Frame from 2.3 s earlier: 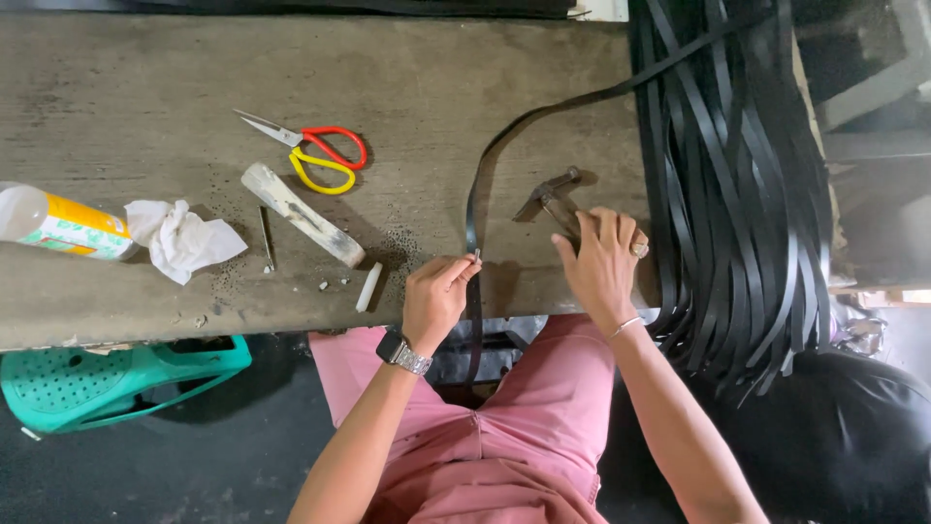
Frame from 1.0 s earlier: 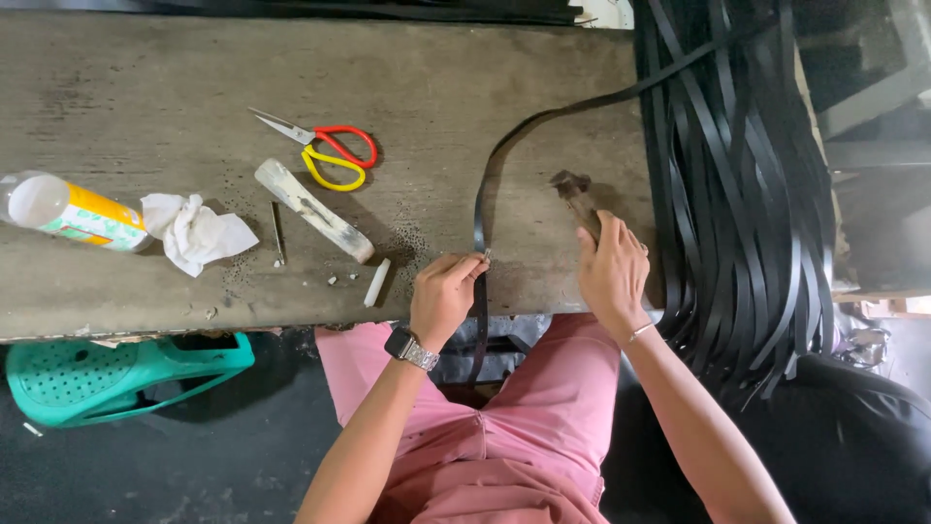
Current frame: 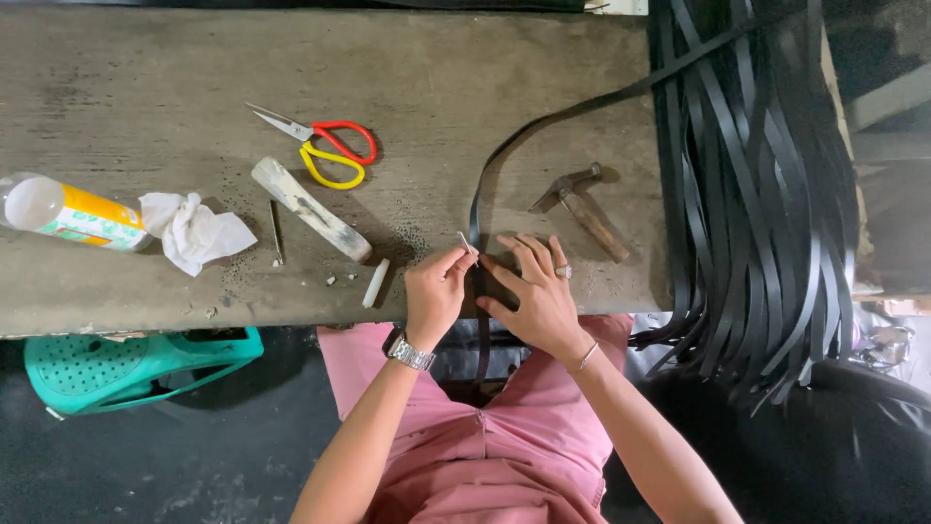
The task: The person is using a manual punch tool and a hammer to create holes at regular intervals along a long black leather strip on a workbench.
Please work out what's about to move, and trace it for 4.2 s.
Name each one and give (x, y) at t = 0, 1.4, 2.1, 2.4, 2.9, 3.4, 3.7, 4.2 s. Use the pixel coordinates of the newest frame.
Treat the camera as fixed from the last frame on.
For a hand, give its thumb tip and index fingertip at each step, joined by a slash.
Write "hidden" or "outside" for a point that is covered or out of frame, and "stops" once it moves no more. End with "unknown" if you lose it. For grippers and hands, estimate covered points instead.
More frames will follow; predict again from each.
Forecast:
hammer with wooden handle: (583, 210) (581, 208) (530, 250) (563, 216) (584, 208) stops
thin metal punch: (467, 245) (483, 255) (485, 257) (484, 260) (480, 254) (460, 244) stops
right hand: (477, 298)/(483, 261) (573, 236)/(590, 238) (536, 287)/(550, 283) (563, 242)/(582, 235) (475, 286)/(485, 256) (473, 298)/(479, 254) stops

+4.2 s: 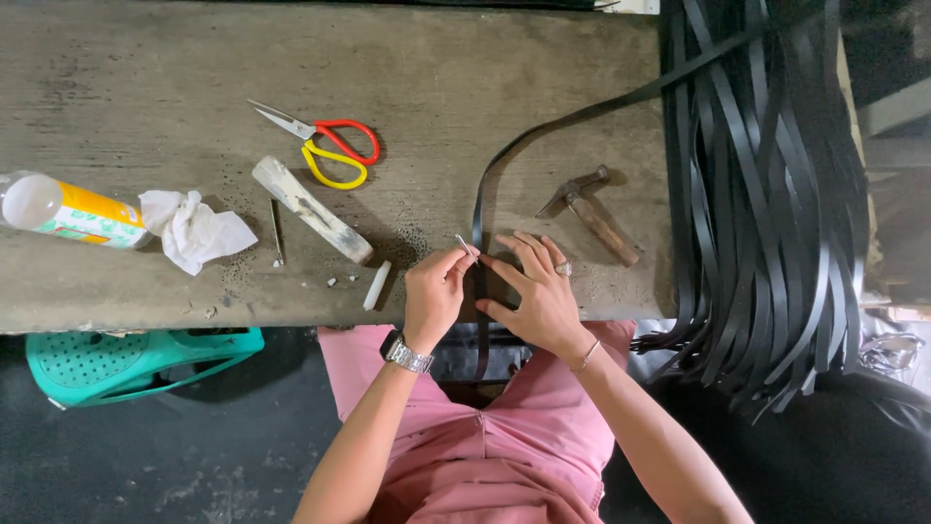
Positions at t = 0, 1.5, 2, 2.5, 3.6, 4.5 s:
hammer with wooden handle: (591, 214) (537, 253) (550, 232) (579, 217) stops
thin metal punch: (467, 247) (487, 254) (485, 256) (483, 255) (460, 340) (465, 312)
long black leather strip: (543, 128) (546, 126) (542, 127) (546, 126) (538, 130) (566, 115)
left hand: (472, 256)/(477, 257) (473, 261)/(488, 263) (477, 261)/(485, 264) (472, 262)/(484, 262) (465, 349)/(478, 350) (470, 327)/(475, 333)
right hand: (476, 304)/(482, 258) (551, 294)/(567, 302) (561, 269)/(573, 285) (484, 284)/(490, 260) (467, 304)/(475, 247) (517, 312)/(518, 269)

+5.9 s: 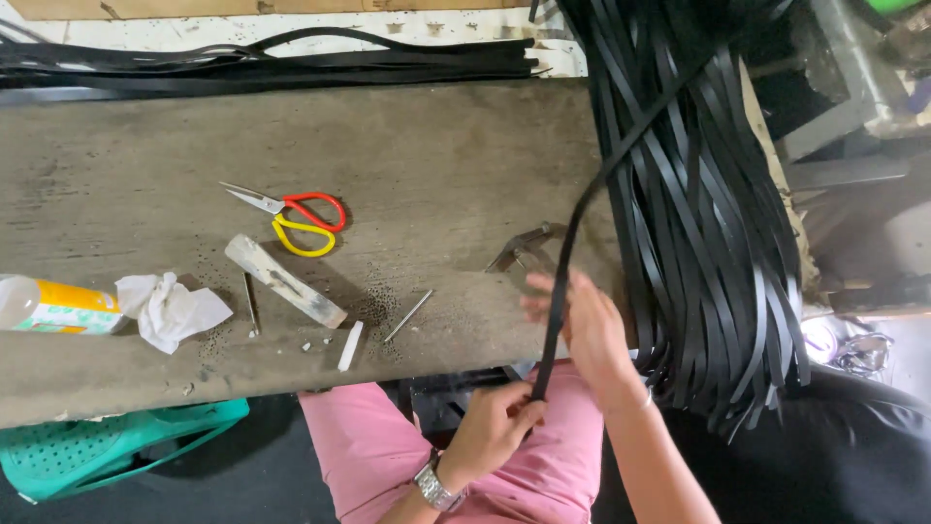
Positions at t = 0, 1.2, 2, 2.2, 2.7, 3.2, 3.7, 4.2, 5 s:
long black leather strip: (589, 194) (282, 156) (298, 133) (269, 115) (229, 115) (217, 86) (237, 100) stops
left hand: (547, 407)/(546, 410) (353, 211)/(358, 200) (435, 183)/(414, 150) (403, 136)/(364, 118) (450, 145)/(414, 120) (423, 161)/(404, 127) (432, 155)/(416, 133) (484, 194)/(493, 175) (644, 371)/(659, 373)
right hand: (579, 273)/(542, 266) (375, 185)/(387, 175) (543, 175)/(536, 171) (507, 155)/(498, 148) (456, 65)/(454, 46) (332, 106)/(327, 80) (434, 132)/(430, 122) (682, 346)/(678, 334) (678, 347)/(694, 348)

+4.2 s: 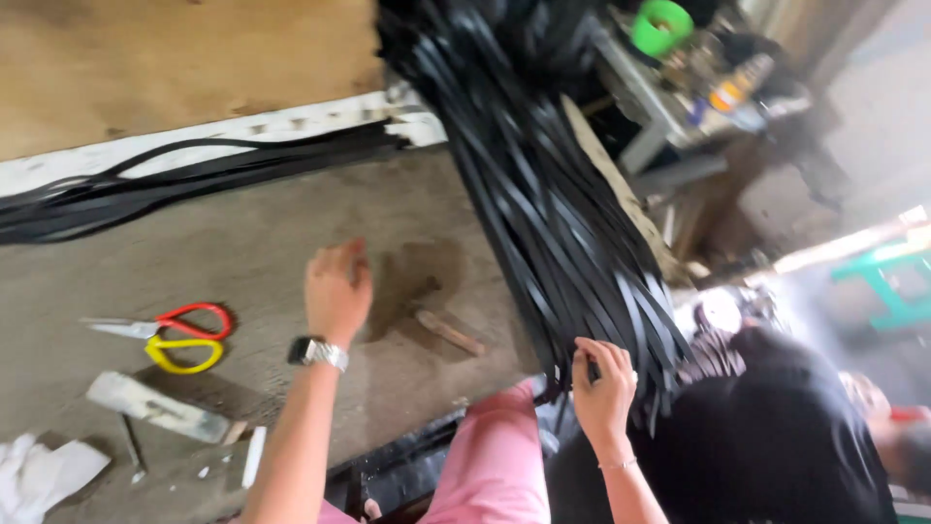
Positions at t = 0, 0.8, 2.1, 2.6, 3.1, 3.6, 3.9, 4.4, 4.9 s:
thin metal punch: (325, 401) (325, 401) (325, 401) (325, 401) (325, 401) (330, 389) (330, 377) (338, 397) (321, 391)
long black leather strip: hidden hidden (304, 250) (297, 242) (285, 228) (286, 216) (287, 217) (290, 209) (288, 206)
left hand: (360, 264)/(364, 243) (556, 389)/(570, 387) (399, 467)/(398, 451) (404, 465)/(412, 493) (374, 447)/(374, 474) (324, 405)/(319, 411) (336, 400)/(318, 403) (334, 398)/(337, 375) (311, 396)/(313, 378)
right hand: (584, 352)/(577, 343) (585, 350)/(597, 348) (315, 298)/(331, 254) (384, 441)/(360, 396) (370, 436)/(350, 381) stops

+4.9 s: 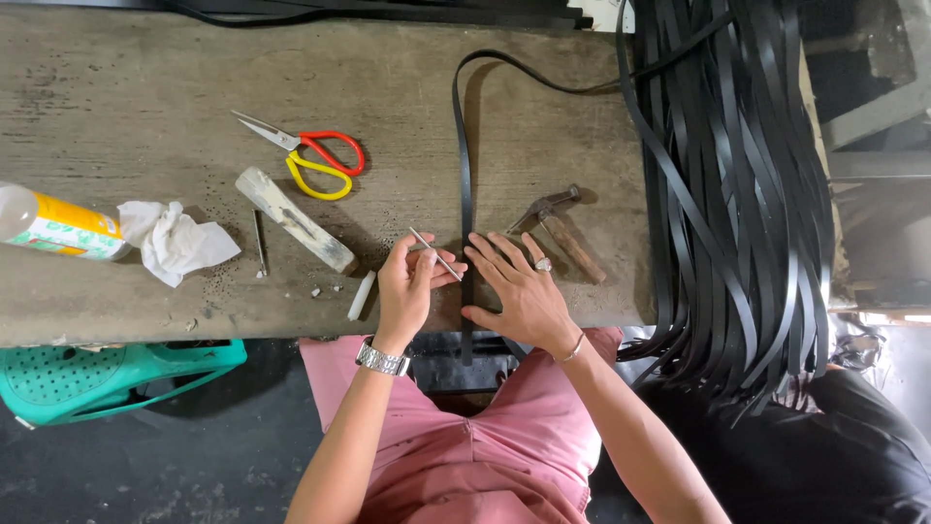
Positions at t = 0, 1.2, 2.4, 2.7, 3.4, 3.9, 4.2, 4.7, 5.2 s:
hammer with wooden handle: (563, 234) (563, 234) (545, 259) (512, 276) (566, 235) stops
thin metal punch: (435, 253) (455, 262) (475, 273) (478, 275) (478, 276) (468, 265) (439, 252) (450, 256) (455, 256)
left hand: (427, 252)/(431, 238) (451, 259)/(455, 256) (470, 276)/(479, 283) (471, 277)/(482, 284) (468, 276)/(482, 278) (473, 269)/(476, 275) (435, 248)/(446, 254) (449, 251)/(461, 261) (455, 255)/(464, 265)
right hand: (461, 310)/(466, 250) (462, 314)/(466, 250) (544, 291)/(556, 298) (515, 309)/(537, 309) (560, 259)/(582, 259) (457, 301)/(468, 260) (456, 311)/(466, 263) stops

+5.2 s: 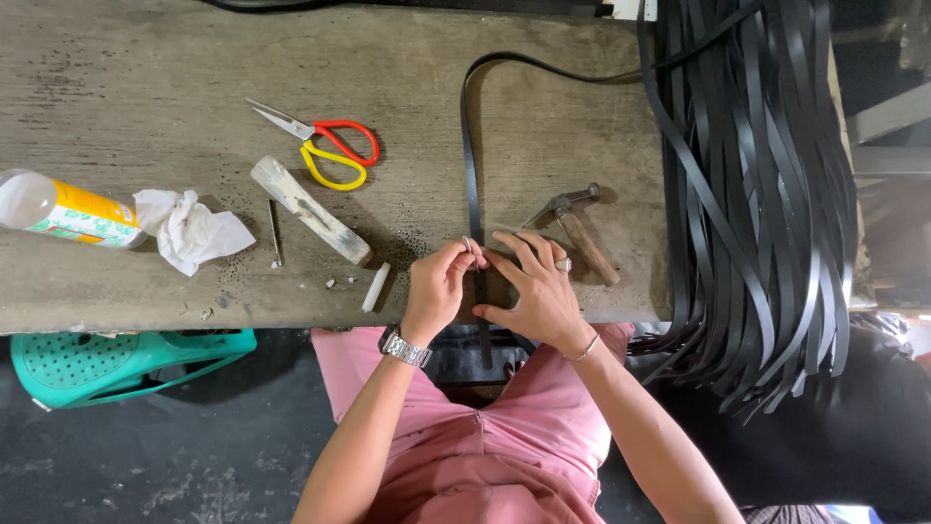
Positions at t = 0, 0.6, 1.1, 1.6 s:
hammer with wooden handle: (579, 233) (579, 233) (579, 233) (562, 240)
right hand: (473, 311)/(483, 255) (475, 311)/(483, 254) (505, 271)/(510, 240) (558, 263)/(569, 282)

